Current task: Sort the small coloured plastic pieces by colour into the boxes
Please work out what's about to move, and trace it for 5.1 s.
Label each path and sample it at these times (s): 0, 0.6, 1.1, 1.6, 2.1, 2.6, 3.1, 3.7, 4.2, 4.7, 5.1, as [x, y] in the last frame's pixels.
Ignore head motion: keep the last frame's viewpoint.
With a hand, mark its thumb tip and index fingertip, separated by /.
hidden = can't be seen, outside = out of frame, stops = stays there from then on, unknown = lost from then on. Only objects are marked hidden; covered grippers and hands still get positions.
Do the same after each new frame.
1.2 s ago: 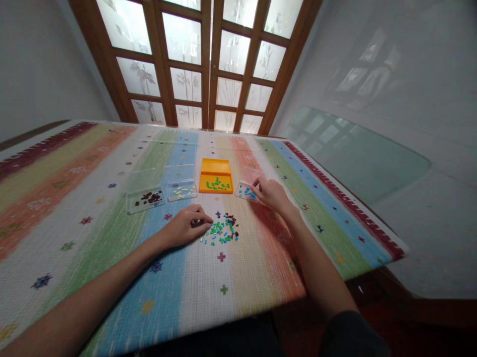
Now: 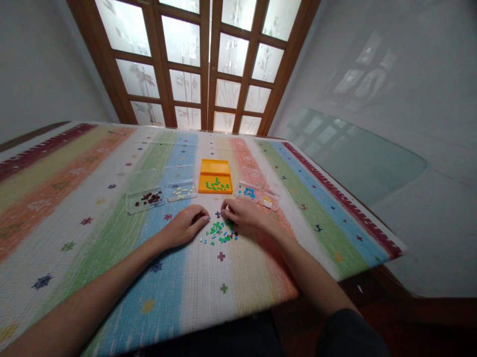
small blue plastic piece: [222, 212] [246, 189] hidden hidden hidden hidden hidden hidden hidden hidden hidden
small blue plastic piece: hidden hidden hidden [208, 217] [244, 191] [244, 191] hidden hidden hidden hidden hidden
small dark red plastic piece: hidden hidden hidden hidden hidden hidden hidden [227, 216] [219, 216] [211, 217] [204, 209]
left hand: [210, 218]/[208, 222] [209, 218]/[207, 221] [208, 215]/[206, 221] [208, 215]/[206, 221] [208, 215]/[207, 220] [205, 216]/[208, 219] [206, 219]/[209, 222] [206, 220]/[209, 223] [207, 220]/[209, 224] [211, 222]/[210, 217] [201, 211]/[200, 212]
right hand: [225, 210]/[224, 212] [248, 190]/[246, 189] [213, 215]/[211, 212] [210, 219]/[209, 219] [246, 192]/[244, 192] [245, 193]/[242, 194] [232, 217]/[224, 217] [231, 215]/[223, 217] [221, 218]/[216, 219] [215, 218]/[214, 219] [215, 210]/[217, 215]

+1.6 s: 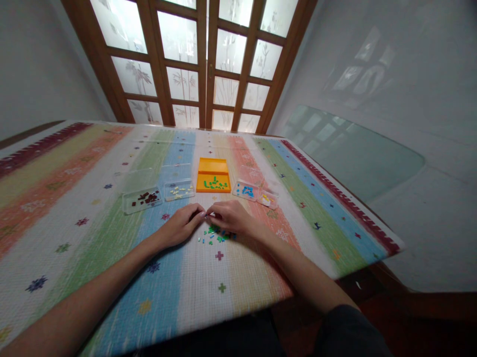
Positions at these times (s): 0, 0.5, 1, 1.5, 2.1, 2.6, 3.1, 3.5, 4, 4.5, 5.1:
small blue plastic piece: [206, 216] [243, 190] [242, 190] hidden hidden hidden hidden hidden hidden hidden hidden
small dark red plastic piece: hidden hidden hidden hidden [225, 215] [217, 215] [209, 216] [201, 208] [147, 183] [143, 182] hidden
small dark red plastic piece: hidden hidden hidden hidden hidden hidden hidden hidden hidden [224, 215] [218, 208]
left hand: [206, 214]/[204, 221] [206, 214]/[205, 220] [203, 215]/[206, 219] [203, 219]/[207, 222] [204, 219]/[207, 222] [205, 220]/[207, 223] [209, 221]/[208, 216] [198, 211]/[198, 212] [146, 186]/[146, 182] [143, 184]/[139, 190] [198, 214]/[198, 209]
right hand: [208, 219]/[207, 218] [245, 191]/[243, 191] [244, 192]/[241, 193] [231, 216]/[223, 217] [229, 214]/[221, 216] [219, 218]/[215, 218] [213, 217]/[212, 219] [213, 210]/[215, 214] [230, 216]/[224, 215] [224, 216]/[224, 218] [219, 210]/[217, 212]

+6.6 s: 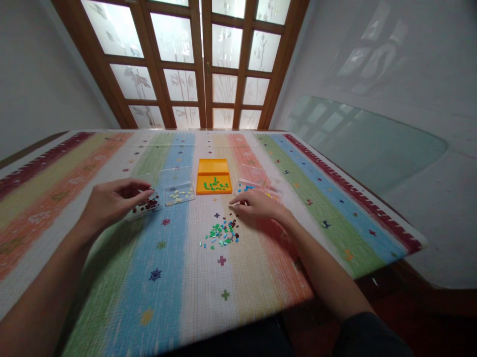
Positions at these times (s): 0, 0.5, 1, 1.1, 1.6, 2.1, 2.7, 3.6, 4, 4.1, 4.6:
small dark red plastic piece: hidden hidden [229, 212] [229, 213] [216, 211] [209, 214] [209, 216] [144, 200] hidden hidden hidden
small dark red plastic piece: hidden hidden hidden hidden hidden hidden hidden [228, 230] [222, 221] [218, 218] [211, 222]
left hand: [157, 192]/[150, 190] [153, 197]/[147, 198] [159, 193]/[158, 192] [166, 198]/[168, 196] [202, 221]/[207, 213] [205, 222]/[213, 214] [206, 221]/[212, 218] [147, 199]/[145, 203] [154, 194]/[153, 196] [171, 202]/[171, 198] [211, 228]/[211, 227]
right hand: [235, 208]/[230, 212] [241, 211]/[232, 213] [235, 219]/[233, 220] [235, 218]/[232, 221] [216, 216]/[216, 216] [203, 216]/[205, 217] [203, 211]/[209, 220] [232, 232]/[231, 234] [224, 224]/[223, 226] [218, 221]/[219, 223] [211, 226]/[211, 228]

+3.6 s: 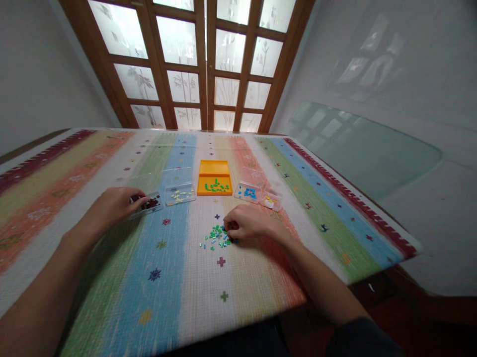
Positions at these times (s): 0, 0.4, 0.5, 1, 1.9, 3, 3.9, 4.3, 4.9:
small dark red plastic piece: [227, 231] [222, 223] [218, 219] [211, 223] [156, 200] hidden hidden hidden hidden
small green plastic piece: hidden hidden hidden hidden hidden hidden [219, 229] [222, 203] [223, 184]
left hand: [148, 199]/[146, 202] [156, 194]/[154, 196] [173, 202]/[173, 198] [211, 229]/[212, 227] [177, 198]/[179, 191] [211, 230]/[215, 232] stops
right hand: [232, 234]/[230, 235] [224, 225]/[223, 227] [218, 223]/[219, 224] [211, 227]/[211, 229] [222, 227]/[216, 226] [224, 227]/[216, 228] [222, 231]/[218, 230] [223, 204]/[220, 205] [225, 184]/[221, 179]

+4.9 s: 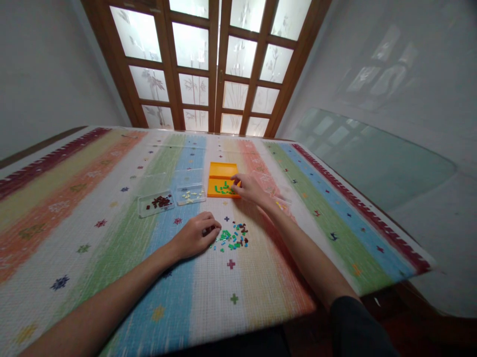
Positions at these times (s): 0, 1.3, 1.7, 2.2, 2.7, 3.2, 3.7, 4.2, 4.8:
small green plastic piece: hidden hidden [226, 231] [228, 205] [230, 185] hidden hidden hidden hidden
small green plastic piece: hidden hidden hidden hidden hidden hidden [227, 231] [233, 194] [234, 185]
right hand: [234, 186]/[230, 181] [230, 234]/[225, 233] [233, 233]/[227, 234] [231, 209]/[228, 209] [230, 186]/[227, 185] [230, 193]/[227, 190] [231, 235]/[225, 236] [236, 195]/[232, 195] [236, 188]/[233, 186]

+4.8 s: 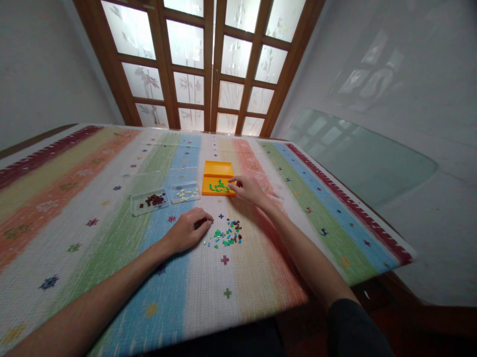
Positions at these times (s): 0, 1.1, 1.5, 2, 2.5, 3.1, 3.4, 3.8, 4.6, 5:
small blue plastic piece: hidden [237, 239] [241, 227] [254, 194] hidden hidden hidden hidden hidden hidden
small blue plastic piece: hidden hidden hidden hidden hidden [234, 224] [235, 219] [255, 196] hidden hidden
left hand: [210, 222]/[213, 225] [211, 229]/[209, 235] stops
right hand: [231, 186]/[228, 185] [239, 244]/[244, 242] [244, 231]/[242, 232] [256, 195]/[254, 194] [239, 222]/[232, 222] [238, 226]/[234, 228] [240, 219]/[238, 220] [257, 195]/[255, 197] [234, 226]/[232, 226] [235, 226]/[233, 227]

